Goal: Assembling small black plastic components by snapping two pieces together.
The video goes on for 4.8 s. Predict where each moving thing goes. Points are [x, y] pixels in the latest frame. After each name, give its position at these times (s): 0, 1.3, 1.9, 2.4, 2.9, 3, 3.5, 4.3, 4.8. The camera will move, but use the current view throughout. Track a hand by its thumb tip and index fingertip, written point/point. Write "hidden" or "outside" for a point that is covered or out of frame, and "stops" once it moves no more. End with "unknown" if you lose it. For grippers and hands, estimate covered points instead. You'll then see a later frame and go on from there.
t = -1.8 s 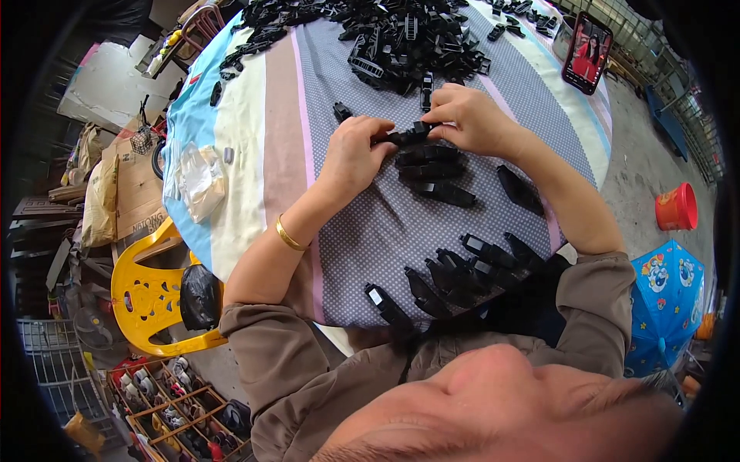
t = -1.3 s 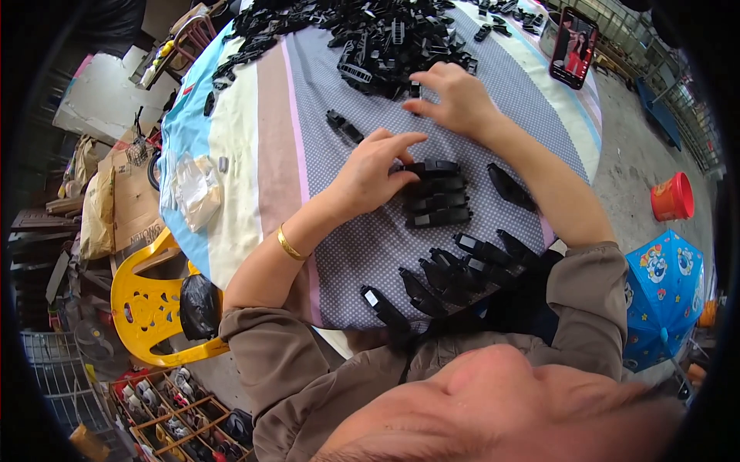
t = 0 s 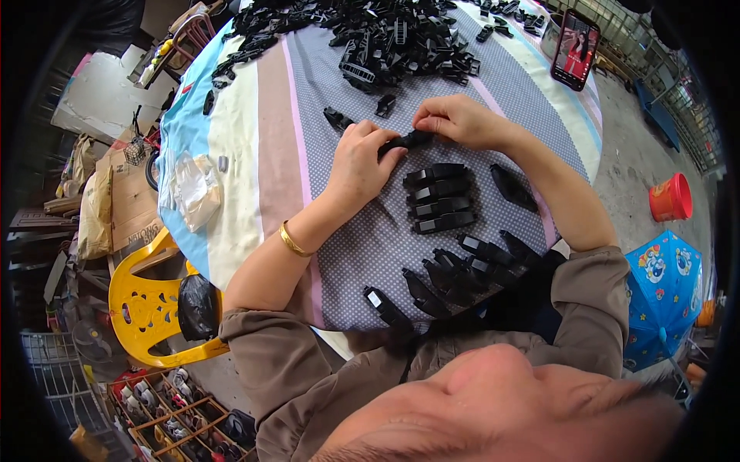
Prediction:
long black plastic shell: [402, 142] [427, 169] stops
long black plastic shell: [339, 120] [352, 129] [395, 136] [397, 136] [400, 143] [424, 157] [433, 163] stops
long black plastic shell: hidden hidden hidden hidden hidden hidden [367, 84] [402, 125] [389, 122]
small black plastic clip: [385, 105] [386, 110] [406, 124] [419, 123] [409, 139] hidden hidden hidden hidden
small black plastic clip: hidden hidden hidden hidden hidden hidden [446, 75] [438, 100] [430, 125]
left hand: [398, 153]/[393, 138] [338, 125]/[346, 111] [388, 149]/[394, 114] [387, 148]/[383, 135] [394, 156]/[392, 142] [403, 164]/[403, 149] [361, 101]/[364, 69] [405, 137]/[404, 121] [402, 131]/[397, 121]
right hand: [419, 130]/[414, 126] [398, 119]/[378, 99] [414, 128]/[397, 113] [426, 131]/[413, 114] [413, 142]/[407, 128] [417, 129]/[413, 117] [445, 88]/[445, 80] [441, 115]/[432, 98] [438, 136]/[427, 122]

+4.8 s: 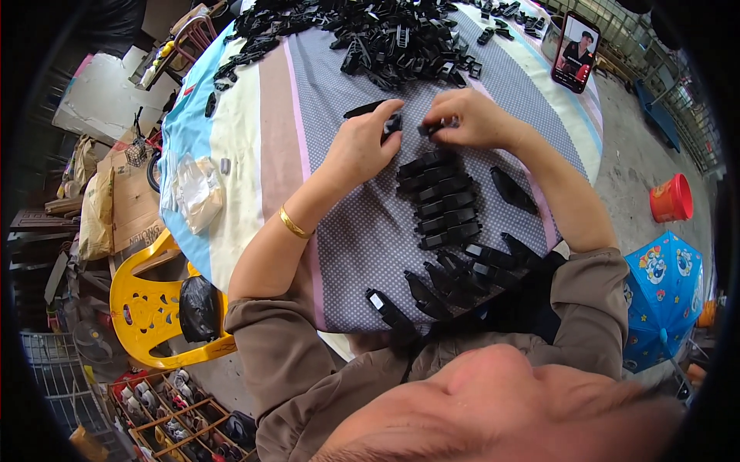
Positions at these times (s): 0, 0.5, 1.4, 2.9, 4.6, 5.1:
long black plastic shell: [391, 125] [407, 136] [435, 171] stops
long black plastic shell: [368, 109] [368, 109] [380, 107] [432, 151] [432, 157] [432, 157]
left hand: [403, 133]/[398, 123] [400, 147]/[395, 128] [398, 136]/[389, 121] [410, 157]/[410, 139] [401, 140]/[408, 125] [396, 136]/[395, 122]
right hand: [440, 138]/[428, 124] [434, 136]/[425, 120] [449, 79]/[453, 64] [436, 114]/[431, 101] [443, 117]/[441, 94] [455, 96]/[441, 81]

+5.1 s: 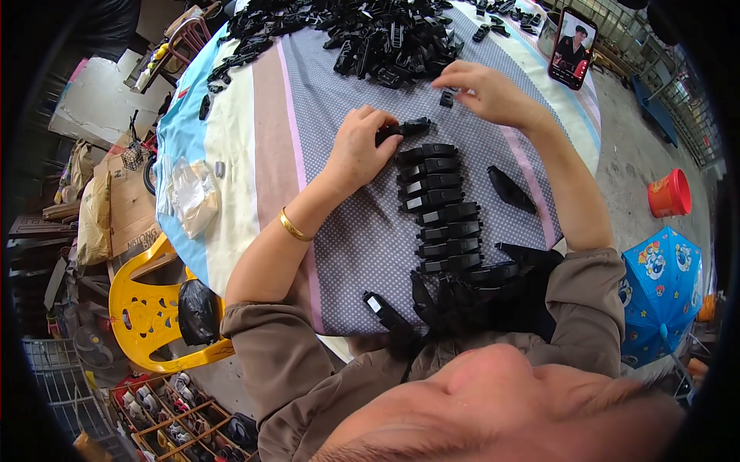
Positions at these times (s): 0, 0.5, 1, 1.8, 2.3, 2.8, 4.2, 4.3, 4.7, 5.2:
long black plastic shell: [404, 129] [396, 128] [406, 132] [426, 152] stops
long black plastic shell: hidden hidden hidden [399, 86] [403, 123] [407, 123] [438, 177] stops
long black plastic shell: hidden hidden hidden hidden hidden hidden [393, 119] [386, 122] [387, 155] [398, 143]
small black plastic clip: [446, 98] [423, 117] [416, 130] hidden hidden hidden hidden hidden hidden hidden
small black plastic clip: hidden hidden hidden [466, 80] [424, 117] [430, 116] hidden hidden hidden hidden
small black plastic clip: hidden hidden hidden hidden hidden hidden [419, 121] [420, 129] [427, 151] [421, 137]
left hand: [393, 136]/[393, 122] [395, 137]/[388, 124] [403, 143]/[395, 132] [387, 104]/[386, 92] [399, 135]/[392, 122] [401, 135]/[393, 122] [391, 126]/[379, 116] [387, 128]/[378, 116] [379, 132]/[381, 121] [393, 152]/[389, 137]
right hand: [453, 95]/[439, 80] [434, 122]/[423, 107] [422, 133]/[412, 121] [462, 86]/[460, 68] [420, 100]/[417, 96] [439, 122]/[431, 107] [425, 119]/[412, 112] [423, 126]/[410, 118] [436, 160]/[418, 147] [429, 142]/[416, 126]

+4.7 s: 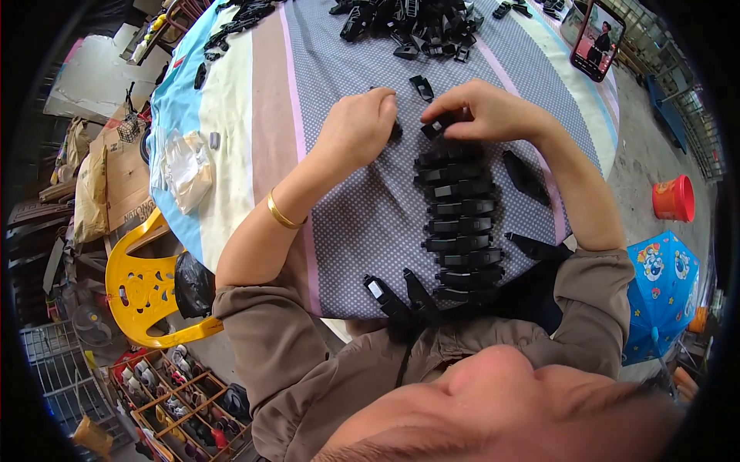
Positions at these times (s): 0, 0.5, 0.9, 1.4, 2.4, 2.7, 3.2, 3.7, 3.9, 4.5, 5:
long black plastic shell: [393, 127] [405, 115] [401, 118] [418, 139] [424, 197] [430, 194] stops
long black plastic shell: hidden hidden hidden hidden [390, 41] [406, 141] [391, 142] [398, 145] [418, 165] stops
long black plastic shell: hidden hidden hidden hidden hidden hidden hidden hidden hidden [358, 74] [367, 109]
small black plastic clip: [437, 126] [432, 110] [417, 116] hidden hidden hidden hidden hidden hidden hidden hidden
small black plastic clip: [422, 88] [422, 88] [422, 88] [419, 82] [432, 108] [436, 118] [427, 131] [418, 140] hidden hidden hidden
small black plastic clip: hidden hidden hidden hidden hidden hidden hidden hidden hidden [432, 87] [435, 126]
left hand: [386, 102]/[388, 91] [400, 124]/[396, 108] [397, 130]/[394, 114] [384, 19]/outside [401, 57]/[391, 25] [400, 154]/[399, 114] [394, 159]/[390, 140] [394, 154]/[387, 140] [394, 110]/[381, 85] [340, 91]/[341, 78] [347, 118]/[359, 90]
right hand: [447, 136]/[427, 120] [440, 116]/[427, 99] [422, 126]/[411, 105] [424, 92]/[415, 73] [434, 184]/[409, 174] [436, 111]/[417, 108] [435, 138]/[421, 119] [423, 144]/[417, 127] [424, 105]/[419, 76] [435, 86]/[430, 78] [447, 145]/[429, 123]

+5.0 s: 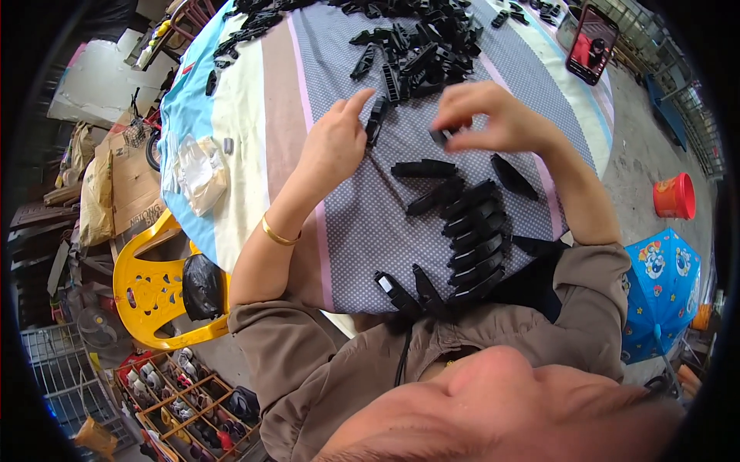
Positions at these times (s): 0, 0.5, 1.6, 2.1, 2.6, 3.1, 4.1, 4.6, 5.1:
long black plastic shell: [376, 119] [376, 119] [402, 135] [403, 140] [424, 177] stops
long black plastic shell: [391, 83] [391, 83] [391, 83] [391, 83] [398, 90] [406, 118] [405, 137] [408, 145] [425, 161]
small black plastic clip: [439, 135] hidden [463, 231] [432, 133] hidden hidden hidden hidden hidden
small black plastic clip: hidden hidden hidden hidden hidden [445, 112] [433, 131] [428, 141] hidden
left hand: [357, 128]/[368, 101] [361, 126]/[383, 111] [389, 145]/[389, 132] [400, 151]/[393, 138] [394, 113]/[403, 90] [393, 123]/[394, 113] [398, 147]/[398, 132] [405, 153]/[398, 142] [390, 85]/[413, 63]
right hand: [451, 153]/[434, 133] [527, 330]/[500, 308] [474, 220]/[453, 210] [444, 141]/[434, 124] [433, 102]/[414, 84] [439, 104]/[432, 88] [438, 140]/[428, 122] [434, 145]/[424, 132] [446, 101]/[435, 84]

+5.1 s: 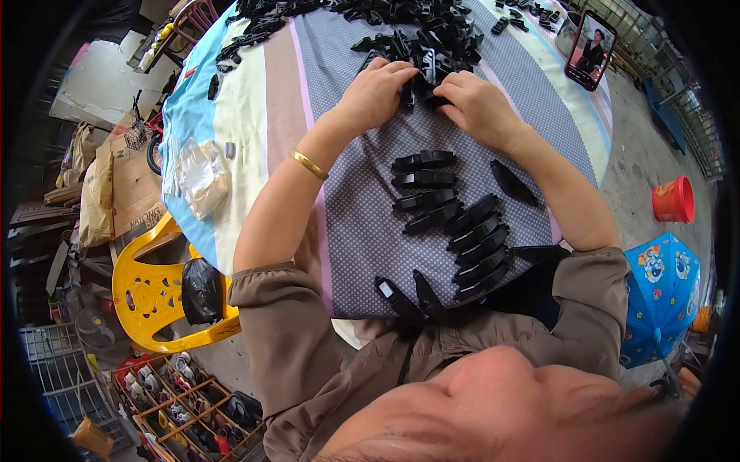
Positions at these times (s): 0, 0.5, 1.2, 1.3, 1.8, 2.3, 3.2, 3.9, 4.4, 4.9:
long black plastic shell: [407, 92] [407, 140] [421, 148] [434, 157] [453, 190] stops
long black plastic shell: hidden hidden hidden hidden [427, 72] [411, 146] [410, 143] [437, 171] stops
long black plastic shell: hidden hidden hidden hidden hidden [422, 75] [422, 75] [412, 120] [392, 132] [403, 141]
small black plastic clip: [435, 99] [427, 124] hidden hidden hidden hidden hidden hidden hidden hidden
small black plastic clip: hidden hidden hidden hidden hidden hidden hidden hidden [448, 85] [430, 132]
left hand: [391, 91]/[414, 70] [405, 149]/[399, 135] [412, 155]/[409, 143] [424, 165]/[421, 151] [419, 141]/[417, 108] [404, 158]/[409, 142] [406, 156]/[399, 142] [399, 136]/[411, 95] [403, 149]/[401, 126] [400, 146]/[396, 125]
right hand: [446, 108]/[436, 91] [437, 133]/[420, 112] [434, 146]/[426, 128] [423, 109]/[423, 85] [453, 85]/[444, 67] [443, 135]/[430, 117] [447, 141]/[439, 126] [429, 139]/[424, 129] [455, 95]/[449, 80] [429, 134]/[420, 121]

